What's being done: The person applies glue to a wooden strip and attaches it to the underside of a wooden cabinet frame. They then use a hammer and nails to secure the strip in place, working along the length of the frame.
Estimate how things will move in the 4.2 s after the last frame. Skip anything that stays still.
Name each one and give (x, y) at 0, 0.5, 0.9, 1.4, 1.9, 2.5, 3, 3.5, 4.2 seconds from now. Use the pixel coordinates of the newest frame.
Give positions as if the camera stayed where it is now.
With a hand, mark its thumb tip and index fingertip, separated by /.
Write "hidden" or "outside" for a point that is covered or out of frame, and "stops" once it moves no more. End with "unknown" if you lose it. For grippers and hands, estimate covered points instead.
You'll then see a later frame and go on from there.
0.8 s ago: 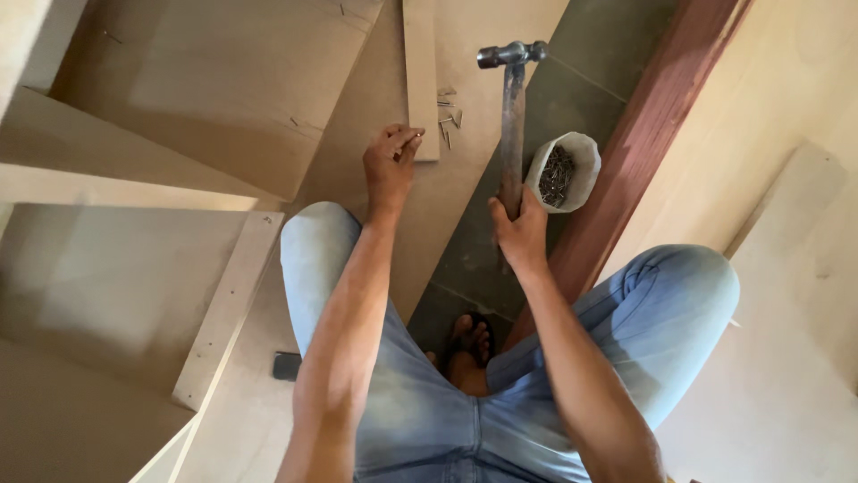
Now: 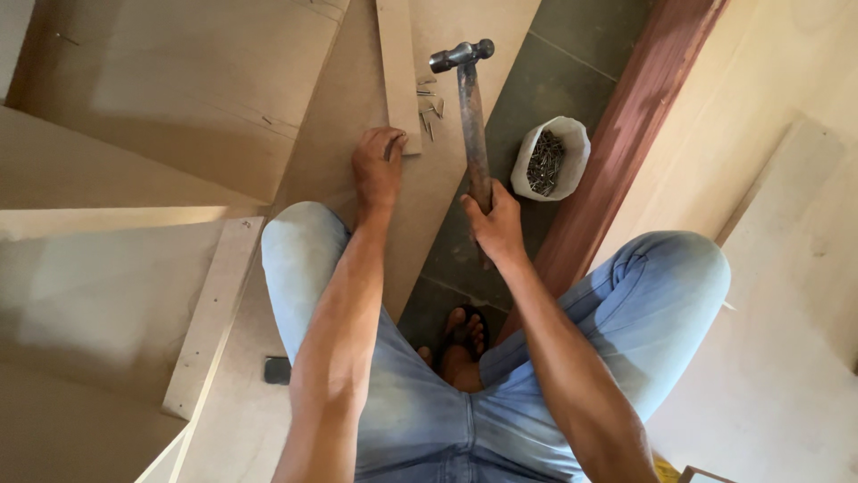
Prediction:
ball-peen hammer with wooden handle: (473, 131) (519, 115) (519, 124) (508, 120) (485, 149) (487, 148) (472, 150) (458, 150) (458, 158)
small steel nail: hidden hidden hidden (421, 99) (413, 129) (411, 128) (412, 127) (412, 133) (407, 137)
left hand: (404, 138)/(399, 135) (476, 169)/(475, 156) (438, 97)/(438, 92) (429, 88)/(433, 91) (415, 134)/(410, 129) (413, 131)/(409, 125) (414, 133)/(412, 124) (413, 137)/(410, 129) (407, 140)/(405, 134)
right hand: (464, 195)/(472, 198) (495, 182)/(502, 182) (491, 182)/(498, 183) (487, 181)/(494, 184) (477, 185)/(486, 185) (476, 183)/(485, 184) (470, 189)/(480, 186) (475, 204)/(483, 187) (475, 206)/(486, 193)

